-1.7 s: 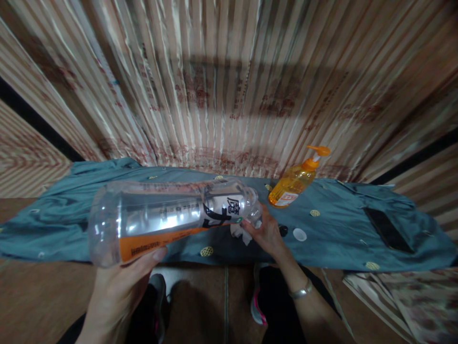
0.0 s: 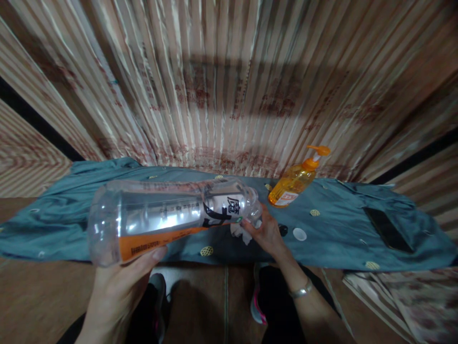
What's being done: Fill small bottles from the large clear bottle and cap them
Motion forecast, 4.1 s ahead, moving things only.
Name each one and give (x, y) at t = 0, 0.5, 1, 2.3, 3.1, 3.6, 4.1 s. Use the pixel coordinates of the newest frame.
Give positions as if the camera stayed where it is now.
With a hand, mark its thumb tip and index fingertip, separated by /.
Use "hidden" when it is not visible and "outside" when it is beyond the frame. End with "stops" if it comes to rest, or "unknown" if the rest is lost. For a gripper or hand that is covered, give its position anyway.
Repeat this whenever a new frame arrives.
left hand: (169, 234)/(155, 215) (166, 236)/(156, 221) (167, 235)/(155, 225) (168, 234)/(154, 222) (167, 236)/(154, 230) (169, 235)/(154, 224) (171, 236)/(153, 215)

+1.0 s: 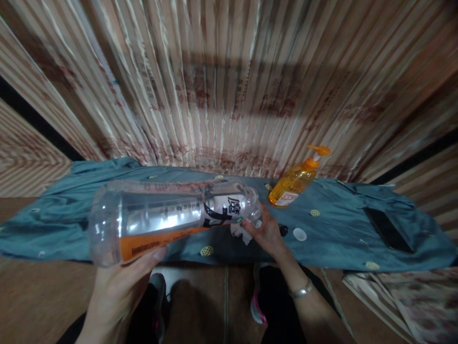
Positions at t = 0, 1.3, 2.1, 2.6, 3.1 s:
left hand: (167, 235)/(155, 225) (168, 234)/(154, 222) (167, 236)/(154, 230) (169, 235)/(155, 224) (171, 236)/(154, 215)

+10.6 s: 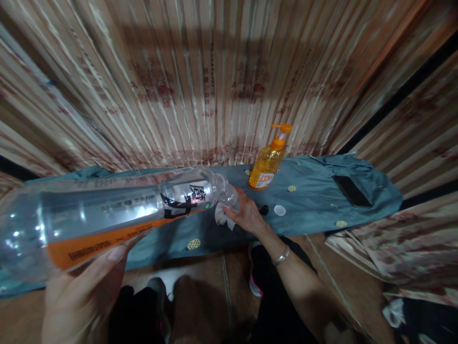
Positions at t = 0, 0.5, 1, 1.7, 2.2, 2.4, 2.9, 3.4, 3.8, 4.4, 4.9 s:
left hand: (128, 236)/(93, 230) (127, 234)/(101, 238) (128, 236)/(96, 237) (129, 234)/(99, 230) (130, 235)/(98, 230) unknown

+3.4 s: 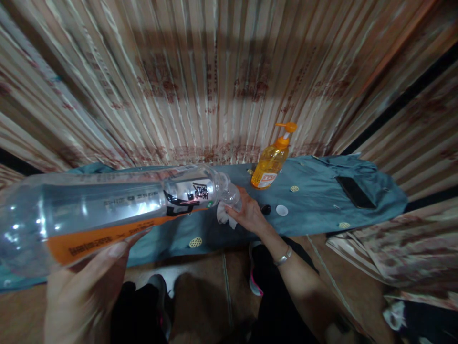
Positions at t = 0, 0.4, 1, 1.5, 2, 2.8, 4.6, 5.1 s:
left hand: (134, 231)/(100, 220) (132, 232)/(98, 238) (131, 230)/(103, 223) (133, 229)/(101, 233) (133, 230)/(108, 233) unknown

